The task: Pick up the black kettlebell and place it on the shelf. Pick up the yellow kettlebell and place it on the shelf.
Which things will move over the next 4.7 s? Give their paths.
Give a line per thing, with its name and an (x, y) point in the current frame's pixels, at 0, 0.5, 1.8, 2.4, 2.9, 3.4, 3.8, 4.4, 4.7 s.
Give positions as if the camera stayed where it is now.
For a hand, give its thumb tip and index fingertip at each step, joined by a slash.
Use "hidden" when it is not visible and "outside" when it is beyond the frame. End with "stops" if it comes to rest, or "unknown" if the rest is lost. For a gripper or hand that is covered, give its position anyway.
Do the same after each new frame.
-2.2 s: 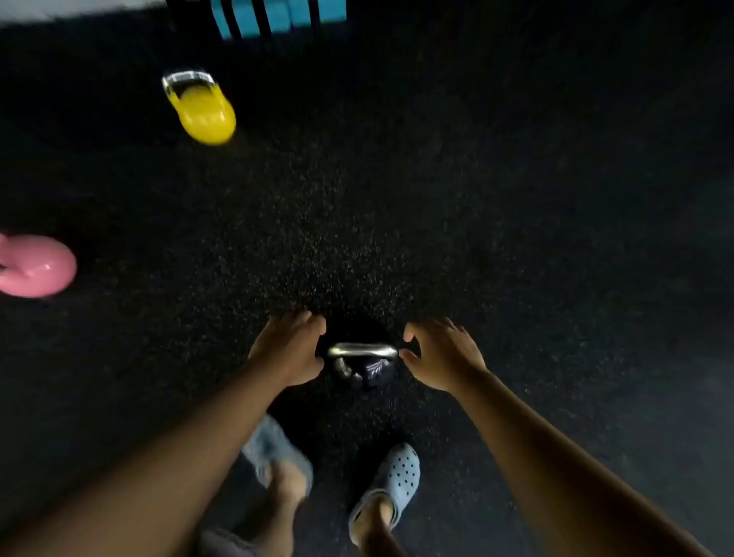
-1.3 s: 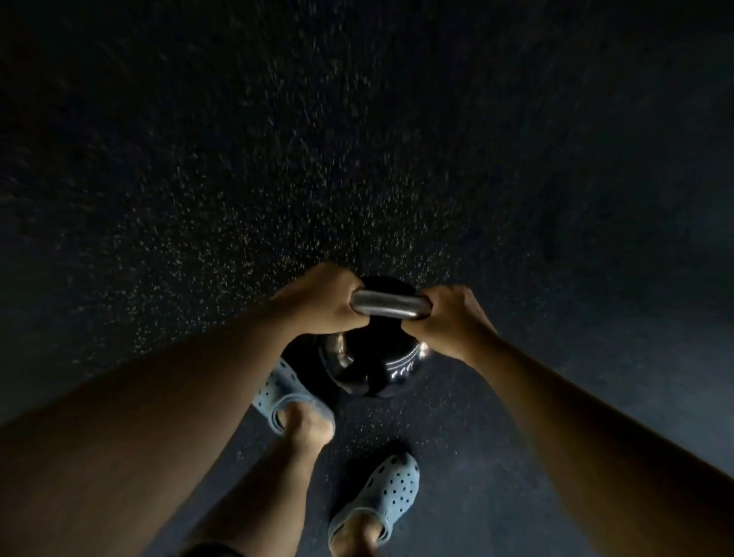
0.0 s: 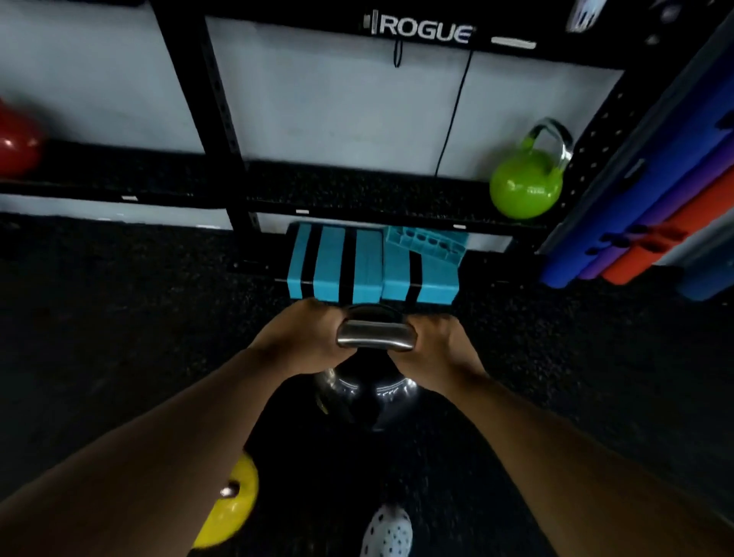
black kettlebell: (369, 379) (345, 215) (310, 156) stops
yellow kettlebell: (227, 500) (227, 500) (227, 500) (227, 500) (227, 500) (227, 500) (214, 488) (213, 416) (173, 352)
left hand: (351, 343)/(340, 346) (327, 178)/(327, 167) (300, 114)/(297, 112) (253, 152)/(243, 128) (112, 335)/(109, 320) (135, 507)/(143, 470) (168, 491)/(169, 477) (161, 418)/(162, 416) (114, 320)/(111, 322)
right hand: (391, 344)/(395, 346) (359, 178)/(357, 175) (321, 119)/(326, 115) (269, 108)/(260, 98) (151, 268)/(141, 265) (186, 456)/(186, 452) (210, 501)/(214, 489) (187, 392)/(195, 378) (141, 311)/(155, 304)

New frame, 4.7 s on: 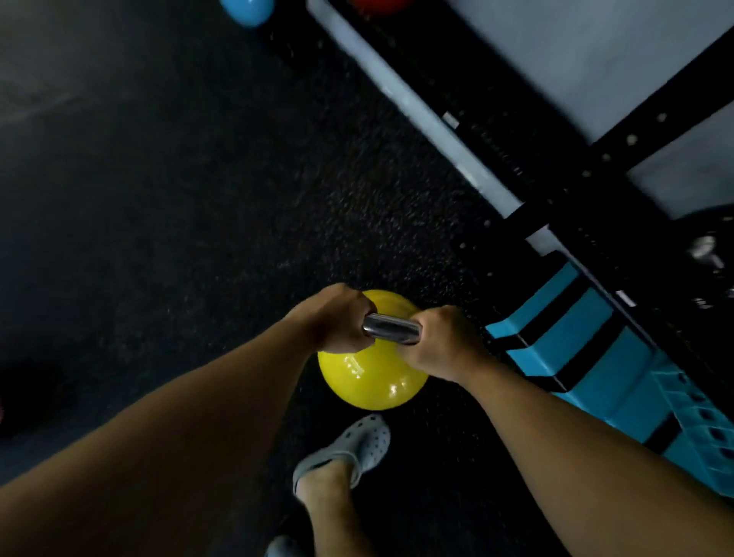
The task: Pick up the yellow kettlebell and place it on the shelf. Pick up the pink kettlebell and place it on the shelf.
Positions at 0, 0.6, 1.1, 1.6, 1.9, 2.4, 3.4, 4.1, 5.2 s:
yellow kettlebell: (374, 354) (459, 159) (532, 106) (537, 101) (541, 105) (543, 96) hidden hidden hidden
pink kettlebell: outside outside outside outside outside outside outside outside (75, 319)
left hand: (370, 329)/(364, 321) (491, 75)/(481, 65) (566, 20)/(574, 8) outside (588, 7)/outside (583, 15)/outside outside outside outside
right hand: (400, 339)/(415, 333) (522, 95)/(532, 98) (599, 34)/(605, 36) (623, 20)/(623, 13) (634, 28)/(633, 22) (616, 18)/outside (31, 40)/(26, 38) outside outside

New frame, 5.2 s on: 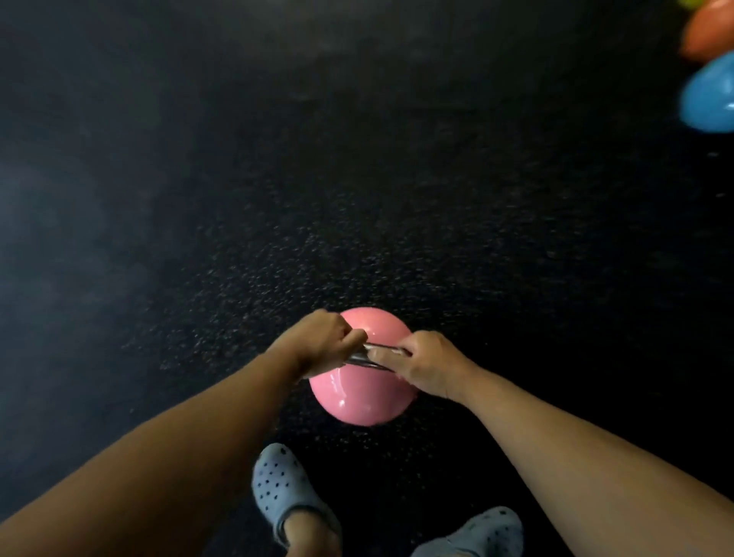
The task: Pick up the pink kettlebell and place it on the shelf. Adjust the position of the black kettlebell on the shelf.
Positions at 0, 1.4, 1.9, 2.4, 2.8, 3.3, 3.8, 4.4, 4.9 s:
pink kettlebell: (364, 370) outside outside outside outside stops
left hand: (371, 334)/(350, 354) outside unknown
right hand: (381, 350)/(408, 379) outside outside outside unknown

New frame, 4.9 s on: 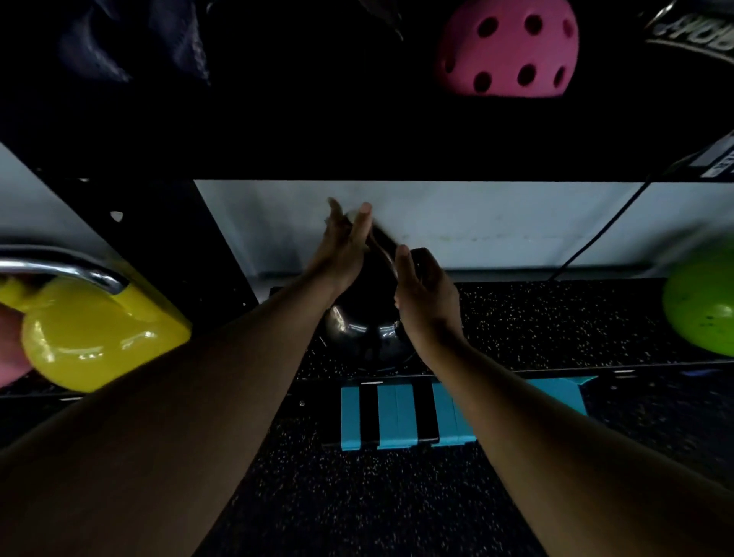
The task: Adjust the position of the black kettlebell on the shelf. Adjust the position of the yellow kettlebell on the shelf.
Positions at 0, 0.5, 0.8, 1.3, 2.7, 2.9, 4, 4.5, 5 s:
black kettlebell: (367, 310) (367, 315) (360, 311) (357, 314) (352, 306) stops
yellow kettlebell: (97, 327) (97, 327) (97, 327) (97, 327) (97, 327) (97, 327) (77, 328) (63, 336) (76, 331)
left hand: (363, 208)/(331, 199) (360, 222)/(355, 218) (356, 218)/(352, 206) (354, 221)/(351, 207) (262, 322)/(277, 298) (117, 352)/(143, 319) (3, 240)/outside unknown
right hand: (404, 247)/(394, 269) (405, 261)/(397, 240) (389, 263)/(384, 241) (392, 265)/(386, 245) (294, 311)/(308, 277) (177, 338)/(199, 305) outside/(60, 255) (13, 272)/(41, 270) (7, 270)/(31, 254)

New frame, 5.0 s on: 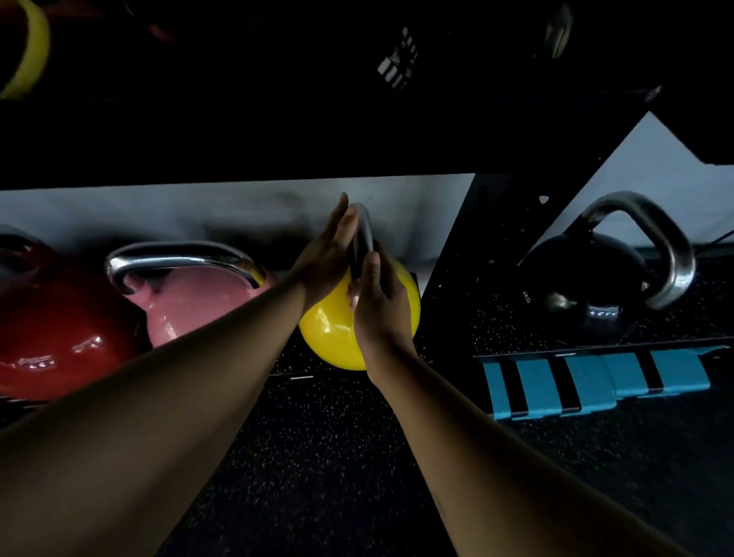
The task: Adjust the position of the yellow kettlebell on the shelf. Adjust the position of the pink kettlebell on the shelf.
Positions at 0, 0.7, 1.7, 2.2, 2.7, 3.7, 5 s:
pink kettlebell: (201, 299) (201, 299) (201, 299) (226, 318) (222, 315) (191, 318) (175, 320)
left hand: (352, 220)/(346, 201) (350, 216)/(351, 200) (243, 241)/(232, 210) (125, 264)/(116, 247) (139, 246)/(141, 239) (152, 207)/(182, 209) (160, 225)/(180, 219)
right hand: (375, 254)/(365, 240) (373, 257)/(371, 237) (336, 254)/(351, 207) (158, 258)/(201, 244) (162, 265)/(198, 280) (150, 252)/(160, 236) (150, 261)/(171, 233)

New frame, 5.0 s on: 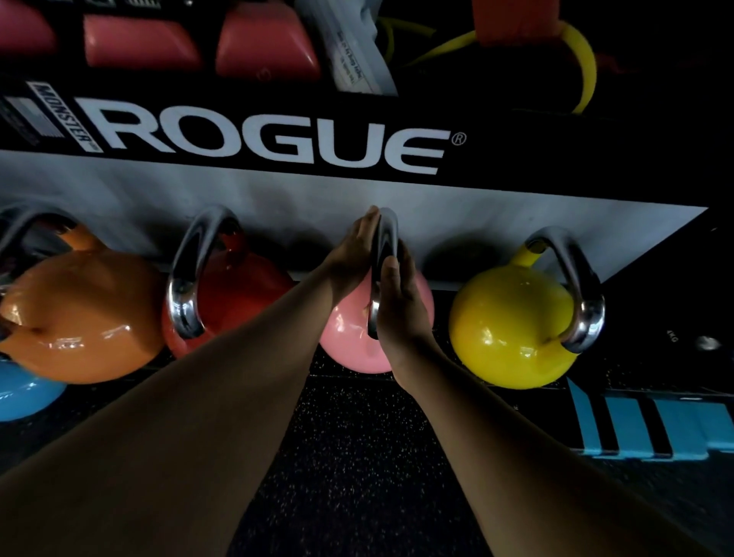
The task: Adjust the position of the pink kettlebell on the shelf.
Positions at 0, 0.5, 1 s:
pink kettlebell: (367, 316) (366, 315) (394, 329)
left hand: (378, 224)/(378, 220) (377, 213)/(385, 225) (405, 304)/(400, 237)
right hand: (393, 258)/(397, 233) (391, 256)/(392, 234) (457, 322)/(454, 306)

